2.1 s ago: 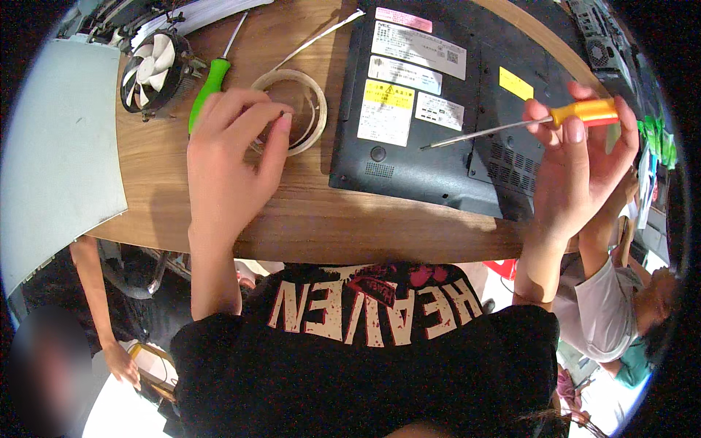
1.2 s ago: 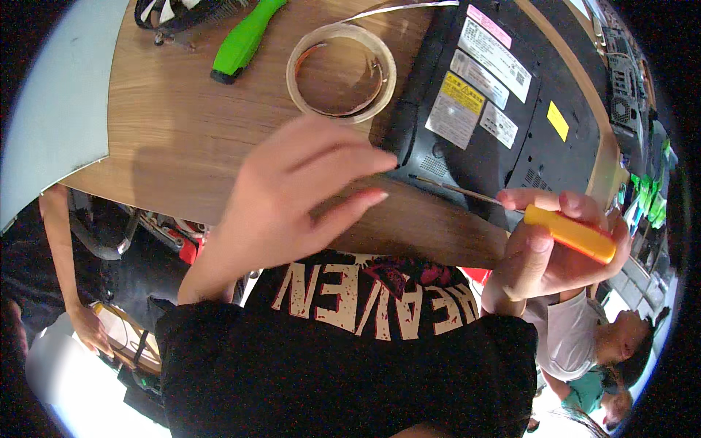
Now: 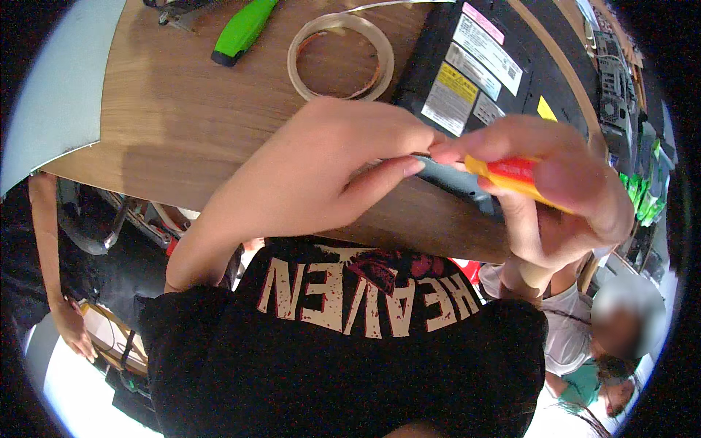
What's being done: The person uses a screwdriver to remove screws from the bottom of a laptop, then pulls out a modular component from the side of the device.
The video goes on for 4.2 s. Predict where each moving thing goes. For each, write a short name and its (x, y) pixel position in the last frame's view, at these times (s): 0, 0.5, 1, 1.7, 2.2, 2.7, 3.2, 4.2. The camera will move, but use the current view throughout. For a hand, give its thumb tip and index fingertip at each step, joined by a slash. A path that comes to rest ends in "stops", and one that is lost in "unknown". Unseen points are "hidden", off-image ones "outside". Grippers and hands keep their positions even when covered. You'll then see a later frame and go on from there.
yellow and red screwdriver: (482, 168) hidden hidden hidden hidden (475, 122) (485, 147) (471, 108)
left hand: (409, 165)/(429, 150) (405, 153)/(412, 140) (378, 145)/(372, 125) (381, 151)/(378, 123) (383, 155)/(382, 122) (384, 153)/(388, 120) (376, 168)/(377, 125) (375, 160)/(372, 111)

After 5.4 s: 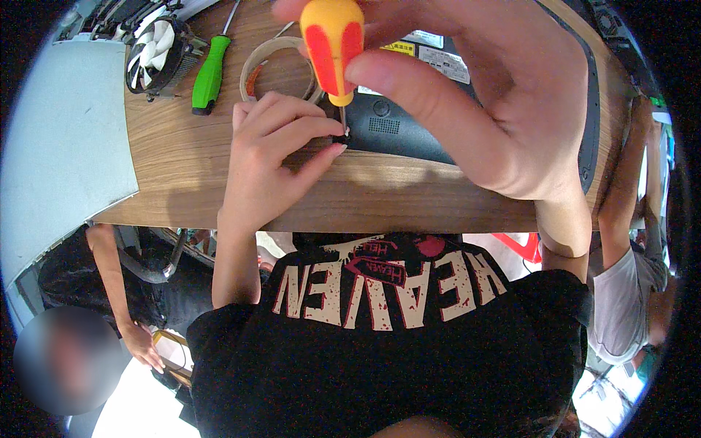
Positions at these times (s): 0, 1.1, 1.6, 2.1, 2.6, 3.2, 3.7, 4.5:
yellow and red screwdriver: (337, 77) (367, 88) (330, 103) (323, 100) (318, 65) (290, 38) (461, 32) (539, 158)
small black screw: (346, 132) (350, 134) (343, 134) (340, 131) (339, 130) (306, 103) (280, 84) hidden
left hand: (334, 147)/(335, 129) (330, 140)/(336, 123) (334, 140)/(335, 124) (334, 138)/(332, 121) (334, 140)/(322, 120) (327, 143)/(307, 121) (278, 86)/(279, 70) (384, 88)/(400, 76)
right hand: (388, 85)/(346, 36) (376, 93)/(327, 39) (335, 88)/(276, 38) (380, 81)/(330, 24) (377, 87)/(326, 28) (400, 77)/(357, 6) (492, 60)/outside (551, 175)/(572, 156)

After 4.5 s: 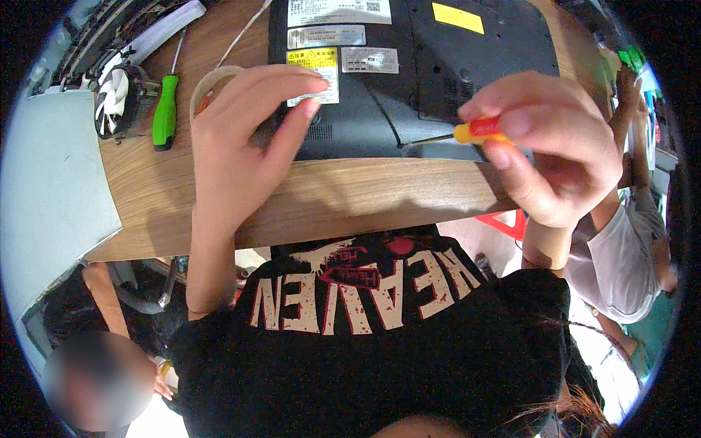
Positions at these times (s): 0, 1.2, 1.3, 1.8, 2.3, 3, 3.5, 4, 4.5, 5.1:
yellow and red screwdriver: (466, 134) (440, 152) (430, 160) (424, 147) (407, 153) (426, 137) (431, 140) (431, 138) (445, 156) (468, 138)
left hand: (307, 100)/(318, 85) (365, 158)/(370, 146) (381, 155)/(379, 140) (388, 163)/(393, 146) (393, 162)/(390, 144) (386, 158)/(388, 148) (388, 159)/(378, 144) (380, 159)/(388, 138) (383, 162)/(386, 146) (396, 158)/(397, 140)
right hand: (488, 149)/(501, 121) (423, 223)/(405, 147) (394, 184)/(408, 135) (430, 176)/(427, 129) (385, 225)/(393, 162) (424, 216)/(469, 123) (397, 194)/(417, 93) (425, 187)/(424, 127) (423, 213)/(419, 141) (429, 183)/(437, 118)

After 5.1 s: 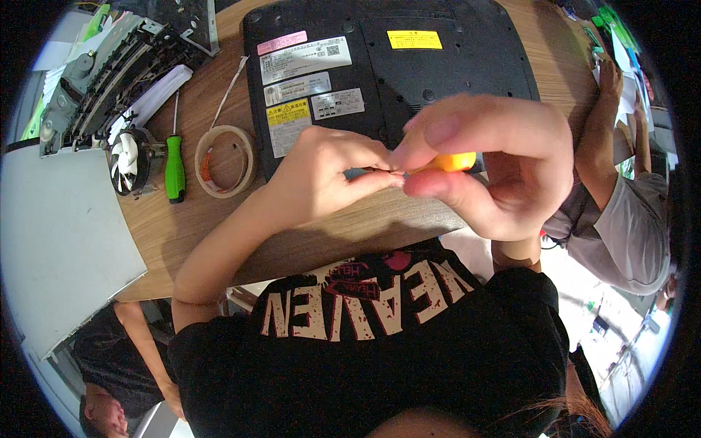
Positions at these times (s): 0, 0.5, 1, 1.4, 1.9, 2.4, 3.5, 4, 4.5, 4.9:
yellow and red screwdriver: (445, 162) (419, 154) (414, 150) (406, 143) (471, 124) (587, 107) (604, 172) (594, 168) (586, 167) (572, 158)
small black screw: (393, 174) (391, 169) (390, 170) (387, 166) (374, 166) (241, 160) hidden hidden hidden hidden
left hand: (395, 181)/(395, 164) (385, 180)/(378, 166) (386, 182)/(380, 161) (381, 177)/(383, 158) (361, 175)/(362, 161) (233, 165)/(230, 155) (463, 142)/(458, 136) (498, 146)/(501, 139) (523, 156)/(530, 154) (517, 152)/(520, 148)
right hand: (416, 205)/(416, 149) (400, 204)/(404, 114) (405, 182)/(413, 105) (405, 177)/(388, 117) (510, 131)/(573, 59) (616, 120)/(637, 97) (626, 199)/(619, 161) (618, 215)/(600, 183) (629, 159)/(596, 174) (634, 150)/(599, 139)

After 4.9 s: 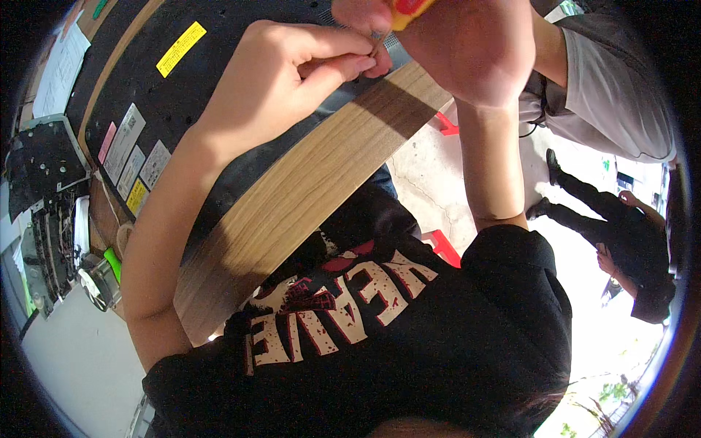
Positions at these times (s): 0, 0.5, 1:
yellow and red screwdriver: (402, 16) (397, 43) (374, 55)

